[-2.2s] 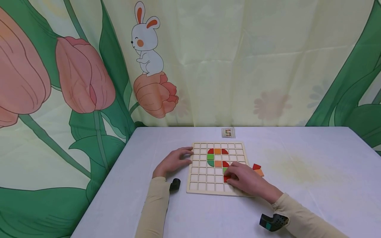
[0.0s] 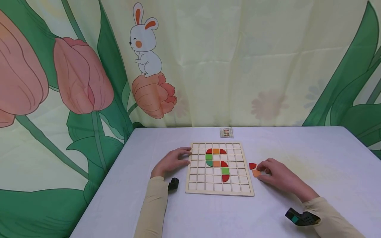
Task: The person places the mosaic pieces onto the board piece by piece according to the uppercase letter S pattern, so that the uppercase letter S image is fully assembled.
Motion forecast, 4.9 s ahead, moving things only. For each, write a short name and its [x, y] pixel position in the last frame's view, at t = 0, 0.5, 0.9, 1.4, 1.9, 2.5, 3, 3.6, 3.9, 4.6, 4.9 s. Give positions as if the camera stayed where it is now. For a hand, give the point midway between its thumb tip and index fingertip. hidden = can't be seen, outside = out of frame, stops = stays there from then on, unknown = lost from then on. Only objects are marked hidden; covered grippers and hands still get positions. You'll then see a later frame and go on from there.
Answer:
orange square mosaic tile: [257, 173] [258, 173] [254, 170] [236, 171] [221, 177] [217, 178] stops
right hand: [260, 175] [259, 175] [255, 171] [236, 172] [222, 178] [218, 180] [219, 181] [219, 181] [222, 176] [260, 166] [265, 169]

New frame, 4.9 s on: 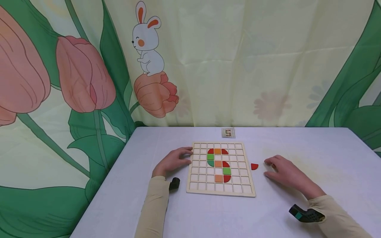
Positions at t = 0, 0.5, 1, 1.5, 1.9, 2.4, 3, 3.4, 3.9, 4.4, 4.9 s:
red quarter-circle mosaic tile: [254, 167] [254, 167] [253, 167] [253, 167] [255, 165] [255, 170] [256, 172] [257, 173] [257, 174] [259, 172] [262, 175]
right hand: [267, 170] [258, 168] [255, 169] [253, 170] [255, 169] [254, 174] [258, 176] [259, 177] [258, 177] [261, 171] [263, 179]

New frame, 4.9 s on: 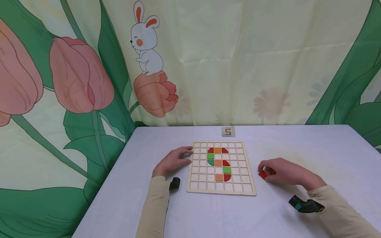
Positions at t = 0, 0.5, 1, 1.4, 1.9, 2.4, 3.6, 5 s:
red quarter-circle mosaic tile: [263, 175] [258, 174] [229, 171] [211, 174] [211, 176] [211, 176] [211, 174] [211, 177]
right hand: [264, 178] [258, 177] [229, 176] [211, 179] [210, 180] [211, 179] [209, 180] [220, 172]

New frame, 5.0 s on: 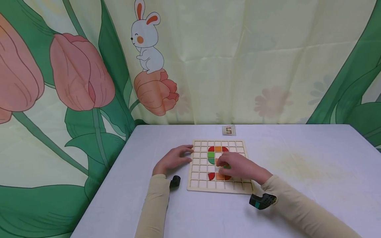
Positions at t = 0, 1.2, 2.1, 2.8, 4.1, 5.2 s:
right hand: [220, 171] [213, 177] [231, 159] [212, 178] [210, 175] unknown

